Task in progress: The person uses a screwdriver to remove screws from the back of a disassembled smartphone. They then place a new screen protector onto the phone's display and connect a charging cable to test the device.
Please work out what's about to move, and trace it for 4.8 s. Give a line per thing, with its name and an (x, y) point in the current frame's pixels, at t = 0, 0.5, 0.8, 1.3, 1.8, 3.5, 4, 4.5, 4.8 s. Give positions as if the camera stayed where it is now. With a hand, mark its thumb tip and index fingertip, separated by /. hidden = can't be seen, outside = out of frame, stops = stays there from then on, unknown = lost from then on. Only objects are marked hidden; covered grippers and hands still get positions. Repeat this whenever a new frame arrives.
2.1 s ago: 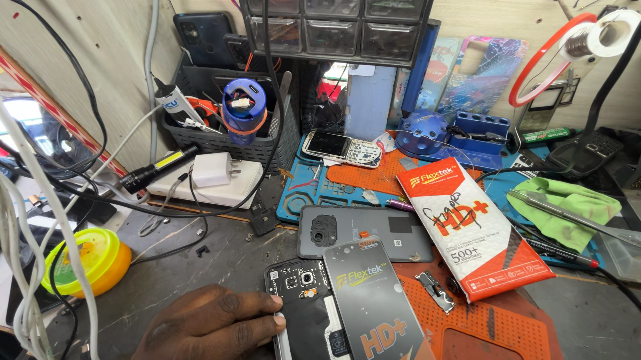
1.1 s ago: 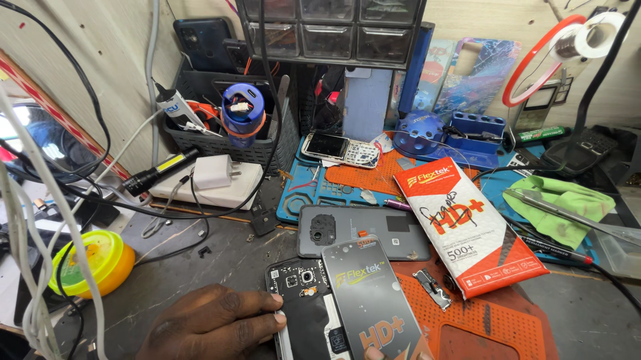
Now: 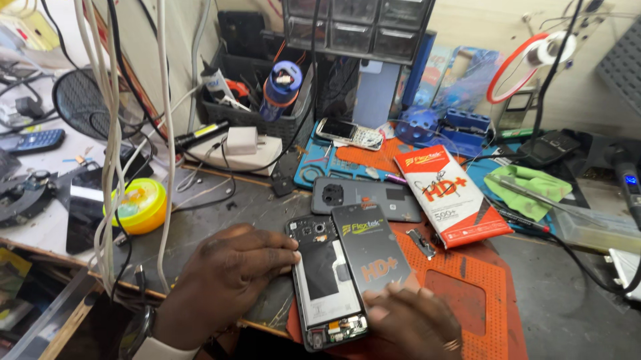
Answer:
white charging cable: (167, 215) (167, 215) (167, 215) (167, 215) (167, 215) (167, 215) (167, 215) (202, 267) (130, 352)
left hand: (276, 274)/(295, 260) (283, 273)/(293, 259) (283, 272)/(294, 258) (287, 270)/(294, 257) (284, 273)/(292, 261) (238, 338)/(229, 334) (213, 334)/(182, 332) outside outside
right hand: (362, 333)/(371, 310) (354, 349)/(382, 306) (353, 351)/(376, 309) outside/(360, 308) (333, 344)/(340, 335) (454, 251)/(467, 238) unknown

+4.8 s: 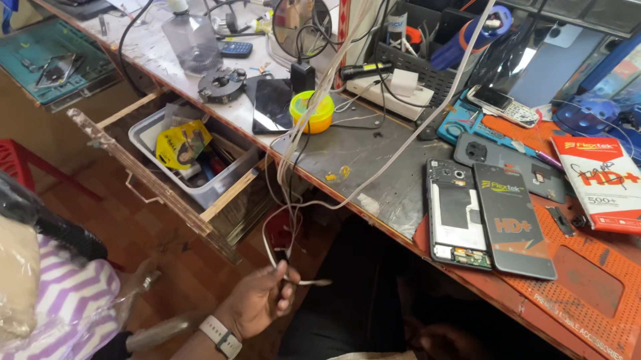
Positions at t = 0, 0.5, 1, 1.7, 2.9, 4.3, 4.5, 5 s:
white charging cable: (325, 206) (341, 216) (399, 175) (376, 155) (347, 160) stops
left hand: (280, 264)/(292, 281) (308, 289)/(327, 307) (363, 343)/(343, 342) (456, 281)/(445, 254) (449, 276)/(442, 264) (451, 272)/(442, 258) stops
right hand: (419, 335)/(420, 323) (377, 311)/(370, 302) (447, 340)/(458, 341) (452, 312)/(464, 311) (448, 298)/(457, 298) (451, 296)/(462, 299) (449, 296)/(459, 300) (452, 294)/(463, 303)

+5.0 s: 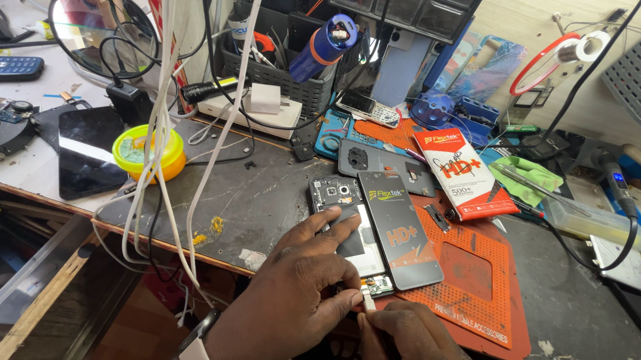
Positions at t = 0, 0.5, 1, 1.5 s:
white charging cable: (190, 212) (189, 205) (188, 204) (187, 198)
left hand: (357, 303)/(349, 287) (360, 316)/(351, 287) (364, 313)/(347, 294) (364, 303)/(348, 291)
right hand: (364, 313)/(376, 321) (363, 328)/(356, 339) (361, 316)/(379, 323) (364, 317)/(381, 321)

